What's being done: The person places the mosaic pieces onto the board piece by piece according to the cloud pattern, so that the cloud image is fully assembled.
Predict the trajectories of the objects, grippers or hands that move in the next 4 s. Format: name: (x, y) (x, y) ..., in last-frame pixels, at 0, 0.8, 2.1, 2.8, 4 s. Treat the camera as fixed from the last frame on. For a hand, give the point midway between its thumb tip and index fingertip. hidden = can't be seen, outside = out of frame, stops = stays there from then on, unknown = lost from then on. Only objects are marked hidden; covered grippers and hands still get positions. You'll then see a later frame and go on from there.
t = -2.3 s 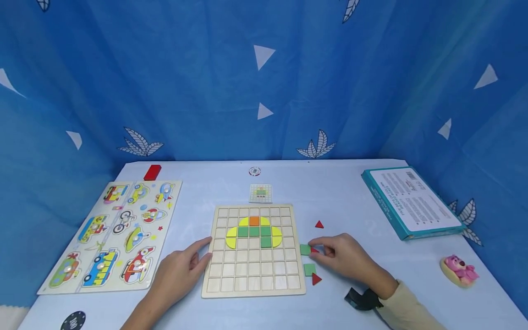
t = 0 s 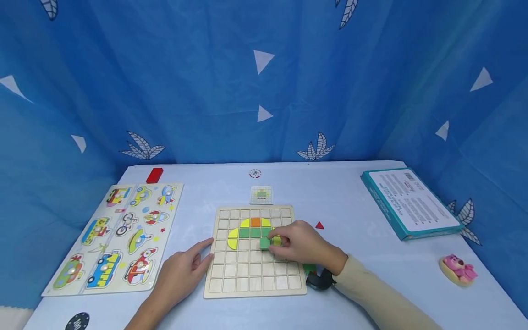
green square tile: (266, 244) (255, 244) stops
green square tile: (310, 269) (310, 269) (310, 269) (310, 267) (248, 245)
right hand: (268, 248) (256, 248) (316, 274) (315, 273) (251, 249)

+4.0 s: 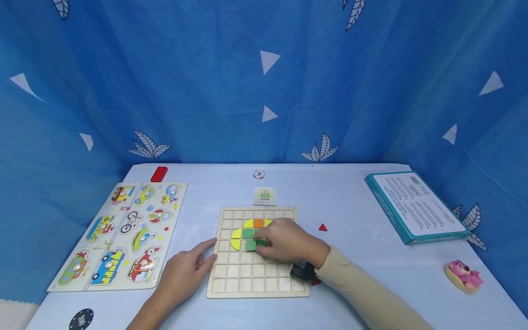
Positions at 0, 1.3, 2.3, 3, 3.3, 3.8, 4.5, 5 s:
red triangle tile: (316, 281) (316, 281) (314, 279) (253, 258) (246, 257) stops
right hand: (254, 249) (316, 280) (312, 284) (251, 263) (244, 261) (243, 259) (304, 255) (316, 258)

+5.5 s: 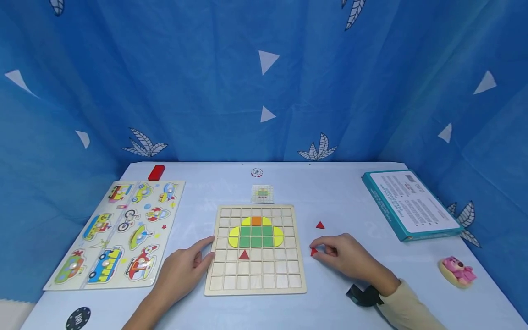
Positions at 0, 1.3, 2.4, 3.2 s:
red triangle tile: (314, 251) (256, 255) stops
red triangle tile: (320, 225) (320, 225) (320, 225) (309, 232)
right hand: (312, 256) (252, 260) (319, 228) (310, 234)

